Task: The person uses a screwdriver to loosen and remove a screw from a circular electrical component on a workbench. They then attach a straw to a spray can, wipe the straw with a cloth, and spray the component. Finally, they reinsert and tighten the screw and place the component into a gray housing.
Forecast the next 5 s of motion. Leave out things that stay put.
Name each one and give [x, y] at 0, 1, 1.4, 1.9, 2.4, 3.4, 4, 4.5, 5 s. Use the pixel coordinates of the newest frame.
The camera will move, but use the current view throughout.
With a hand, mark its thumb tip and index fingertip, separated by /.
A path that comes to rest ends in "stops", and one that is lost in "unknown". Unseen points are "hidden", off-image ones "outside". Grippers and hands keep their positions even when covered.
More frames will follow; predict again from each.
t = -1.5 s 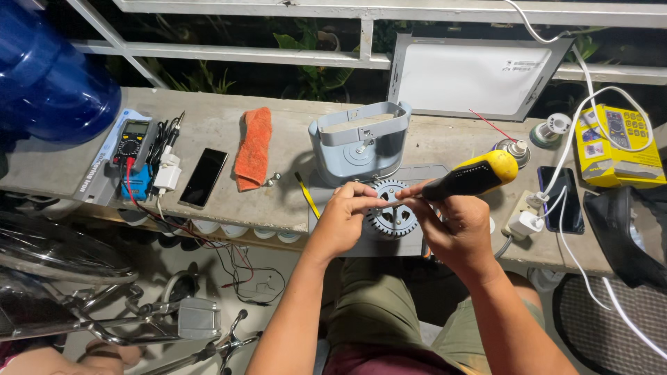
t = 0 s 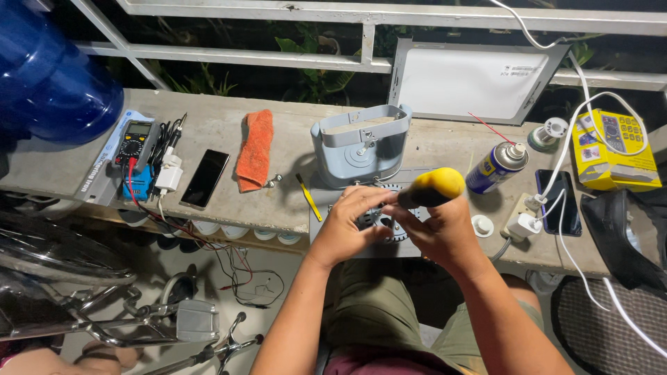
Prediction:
yellow and black screwdriver: [425, 191] [437, 183] [439, 170] [442, 176] [445, 174] [453, 174] [464, 189] stops
left hand: [397, 231]/[395, 195] [391, 211]/[384, 199] [386, 204]/[392, 197] [389, 203]/[389, 195] [386, 200]/[389, 197] [389, 235]/[360, 199] [315, 217]/[318, 202] [331, 213]/[338, 208] [324, 214]/[334, 211]
right hand: [391, 204]/[391, 200] [386, 194]/[393, 194] [394, 192]/[394, 186] [395, 190]/[400, 189] [393, 190]/[395, 184] [400, 197]/[397, 193] stops

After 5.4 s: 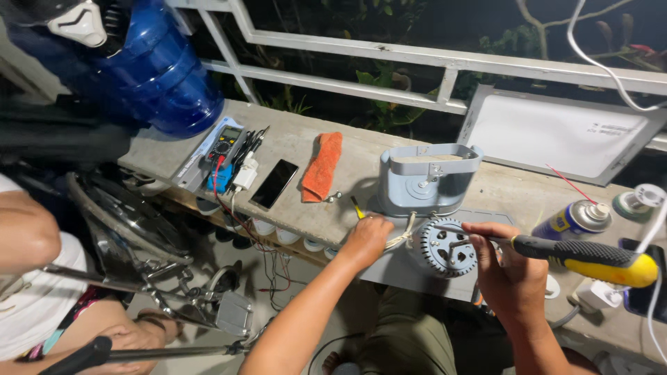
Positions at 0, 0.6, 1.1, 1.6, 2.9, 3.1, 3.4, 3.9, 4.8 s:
yellow and black screwdriver: [558, 253] [631, 273] [638, 270] [635, 264] [618, 274] [638, 256] [650, 263] [618, 254] [599, 252]
left hand: [380, 234]/[385, 234] [423, 215]/[424, 209] [451, 200]/[448, 208] [461, 211]/[466, 211] [457, 213]/[462, 212] [460, 213]/[465, 212] [436, 191]/[463, 202] [339, 188]/[339, 178] [327, 185]/[323, 192]
right hand: [480, 235]/[472, 229] [539, 239]/[534, 234] [543, 237]/[539, 230] [540, 232]/[535, 226] [508, 237]/[518, 234] [529, 232]/[532, 228] [536, 232]/[537, 229] [558, 233]/[556, 234] [545, 231]/[546, 232]

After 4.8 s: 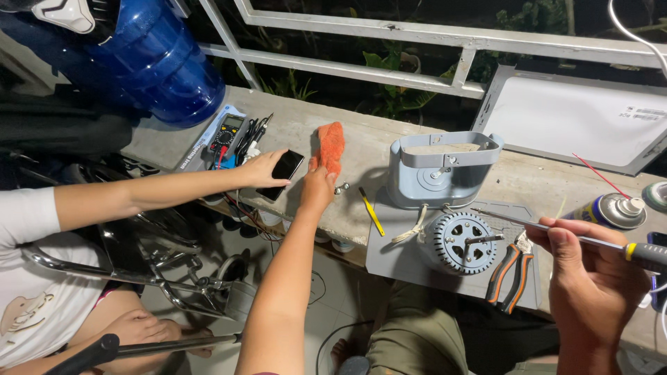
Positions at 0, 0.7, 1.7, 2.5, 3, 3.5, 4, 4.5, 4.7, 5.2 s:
yellow and black screwdriver: [620, 249] [620, 256] [627, 258] [625, 256] [623, 254] [642, 261] [654, 267] outside outside outside
small metal screw: hidden hidden hidden hidden hidden hidden hidden [458, 212] [479, 218] [491, 220]
left hand: [331, 173]/[327, 181] [328, 177]/[329, 173] [331, 178]/[326, 180] [304, 166]/[318, 160] [332, 181]/[329, 176] [319, 177]/[327, 174] [362, 179]/[398, 187] [447, 203]/[458, 202] [471, 204]/[478, 206] [487, 207]/[495, 218]
right hand: [560, 225]/[561, 226] [556, 231]/[557, 231] [555, 233]/[557, 232] [552, 231]/[554, 229] [547, 231]/[549, 227] [558, 234]/[560, 232] [552, 237]/[553, 232] [568, 243]/[571, 240] [575, 246]/[575, 241] [585, 247]/[586, 245]

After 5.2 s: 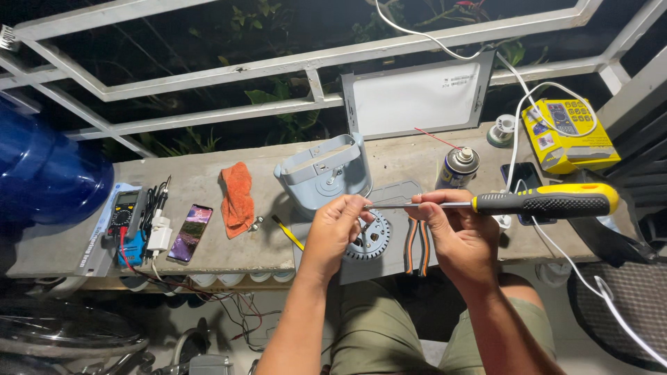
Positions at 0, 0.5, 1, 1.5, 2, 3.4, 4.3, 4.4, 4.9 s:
yellow and black screwdriver: [509, 204] [503, 175] [451, 178] [441, 178] [428, 183] [423, 175] [423, 161] [419, 170] [427, 165]
left hand: [358, 196]/[370, 203] [361, 225]/[346, 206] [379, 247]/[347, 204] [378, 251]/[348, 205] [378, 249]/[349, 204] [379, 217]/[376, 211] stops
right hand: [425, 203]/[427, 200] [430, 196]/[431, 193] [409, 201]/[406, 196] [401, 201]/[399, 197] [384, 201]/[407, 210] [387, 200]/[382, 194] [382, 194]/[387, 181] [385, 198]/[382, 192] [384, 195]/[390, 192]

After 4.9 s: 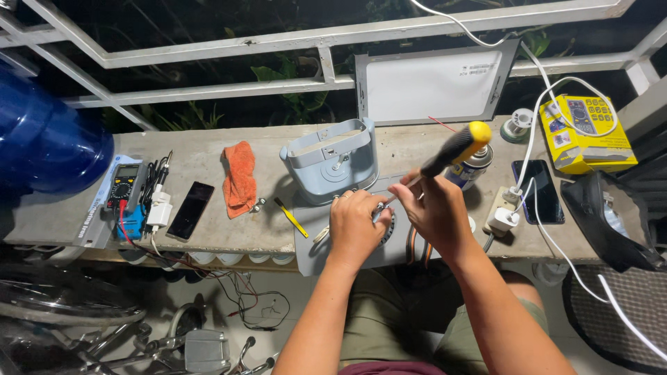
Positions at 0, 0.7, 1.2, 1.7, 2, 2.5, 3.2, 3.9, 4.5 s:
yellow and black screwdriver: [444, 157] [433, 151] [458, 160] [479, 169] [496, 176] [511, 191] [508, 195] [509, 209] [493, 170]
small metal screw: hidden hidden hidden hidden hidden [384, 251] [390, 241] [391, 235] hidden
left hand: [389, 211]/[385, 205] [390, 211]/[386, 205] [383, 222]/[383, 190] [335, 217]/[343, 200] [355, 239]/[357, 239] [380, 249]/[388, 242] [384, 237]/[391, 236] [385, 236]/[388, 233] [400, 252]/[360, 210]
right hand: [396, 185]/[402, 182] [398, 188]/[397, 182] [413, 185]/[412, 181] [420, 193]/[417, 189] [429, 205]/[425, 200] [435, 219]/[431, 214] [431, 222]/[428, 218] [430, 230]/[427, 218] [432, 198]/[429, 194]

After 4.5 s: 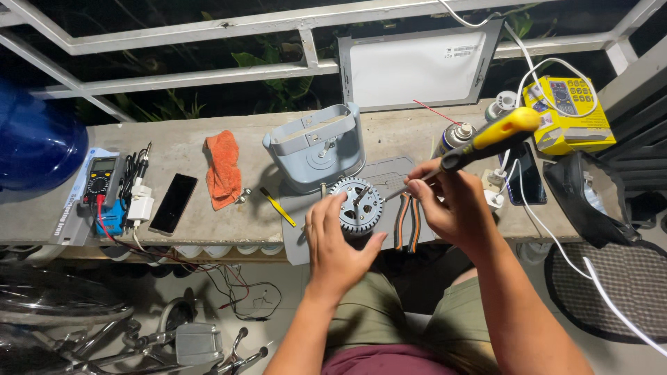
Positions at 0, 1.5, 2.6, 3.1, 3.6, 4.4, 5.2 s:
yellow and black screwdriver: [474, 149] [425, 148] [412, 145] [418, 156] [415, 152] [420, 146] [423, 173]
round gray finned motor: [356, 206] [362, 202] [368, 204] [369, 205] [370, 206] [370, 205] [362, 208]
left hand: [385, 234]/[343, 193] [384, 222]/[358, 175] [380, 203]/[387, 187] [381, 202]/[383, 197] [377, 201]/[389, 189] [382, 200]/[383, 195] [377, 234]/[354, 178]
right hand: [415, 179]/[412, 175] [388, 176]/[397, 177] [389, 180]/[389, 183] [388, 186]/[393, 184] [388, 185]/[384, 182] [384, 183]/[382, 180] [444, 224]/[432, 195]

